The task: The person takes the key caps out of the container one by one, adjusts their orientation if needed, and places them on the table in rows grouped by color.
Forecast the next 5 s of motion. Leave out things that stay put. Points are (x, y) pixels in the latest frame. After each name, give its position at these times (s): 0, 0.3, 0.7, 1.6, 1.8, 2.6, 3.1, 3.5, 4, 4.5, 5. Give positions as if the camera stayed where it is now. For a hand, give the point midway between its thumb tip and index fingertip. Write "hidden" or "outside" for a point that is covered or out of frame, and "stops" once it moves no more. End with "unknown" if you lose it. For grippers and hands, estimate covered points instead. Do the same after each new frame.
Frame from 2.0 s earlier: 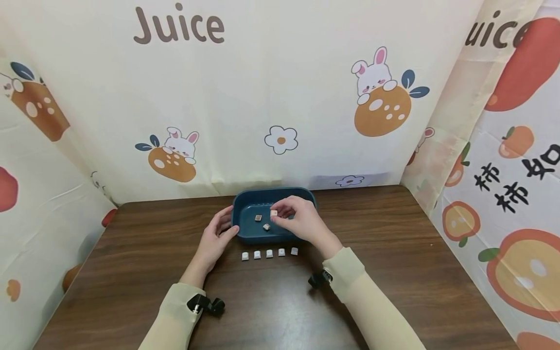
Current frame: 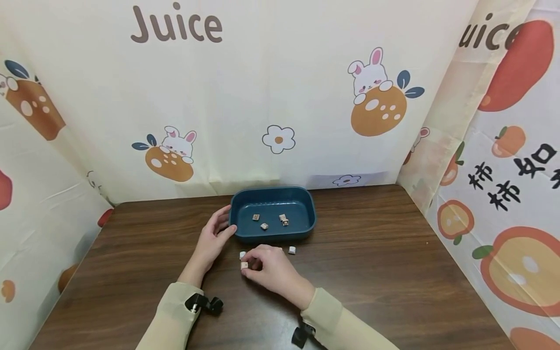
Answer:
right hand: (240, 269) (239, 275) (240, 275) (239, 274) (239, 274) (240, 273) (240, 273) (240, 270) (251, 241) (255, 206) (254, 204)

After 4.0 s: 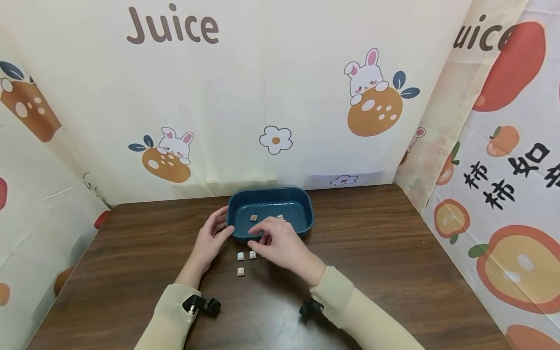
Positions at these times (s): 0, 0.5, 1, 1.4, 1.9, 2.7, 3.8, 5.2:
beige key cap: (254, 218) (254, 218) (254, 218) (254, 218) (254, 218) (253, 219) (254, 217) (257, 202)
right hand: (248, 242) (253, 207) (251, 204) (251, 212) (249, 218) (250, 221) (250, 221) (253, 205)

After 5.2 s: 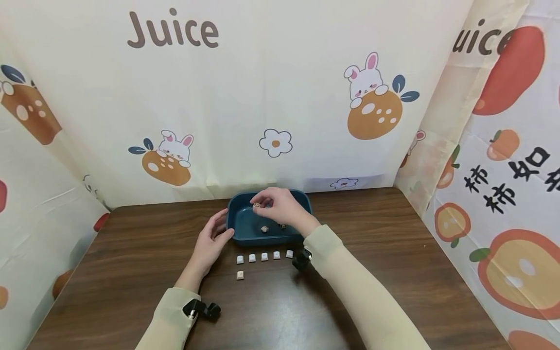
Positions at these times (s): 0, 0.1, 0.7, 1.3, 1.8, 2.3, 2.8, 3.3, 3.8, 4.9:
beige key cap: (256, 205) (257, 204) (272, 211) (276, 225) (275, 231) (268, 244) (256, 258) (252, 269) stops
right hand: (252, 208) (254, 207) (269, 214) (273, 228) (272, 235) (265, 248) (253, 263) (250, 274) stops

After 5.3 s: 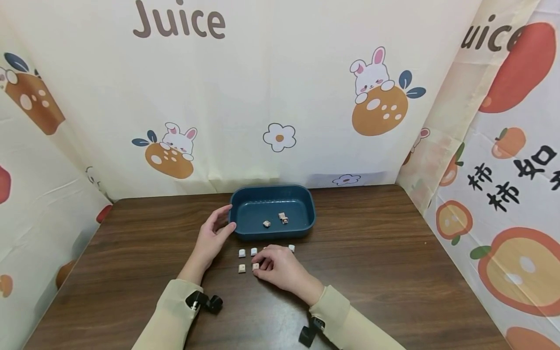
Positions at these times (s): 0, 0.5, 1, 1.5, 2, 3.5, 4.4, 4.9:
right hand: (252, 270) (252, 270) (251, 270) (250, 268) (260, 237) (263, 221) stops

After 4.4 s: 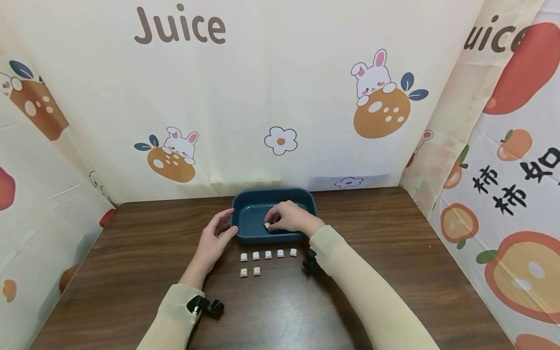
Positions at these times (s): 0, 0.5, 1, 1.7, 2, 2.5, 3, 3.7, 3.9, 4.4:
beige key cap: (267, 225) (267, 220) (267, 213) (273, 210) (274, 209) (277, 211) (279, 212) (277, 226) (275, 233) (272, 256)
right hand: (266, 228) (266, 224) (265, 217) (270, 213) (272, 212) (274, 213) (277, 216) (275, 230) (273, 238) (269, 260)

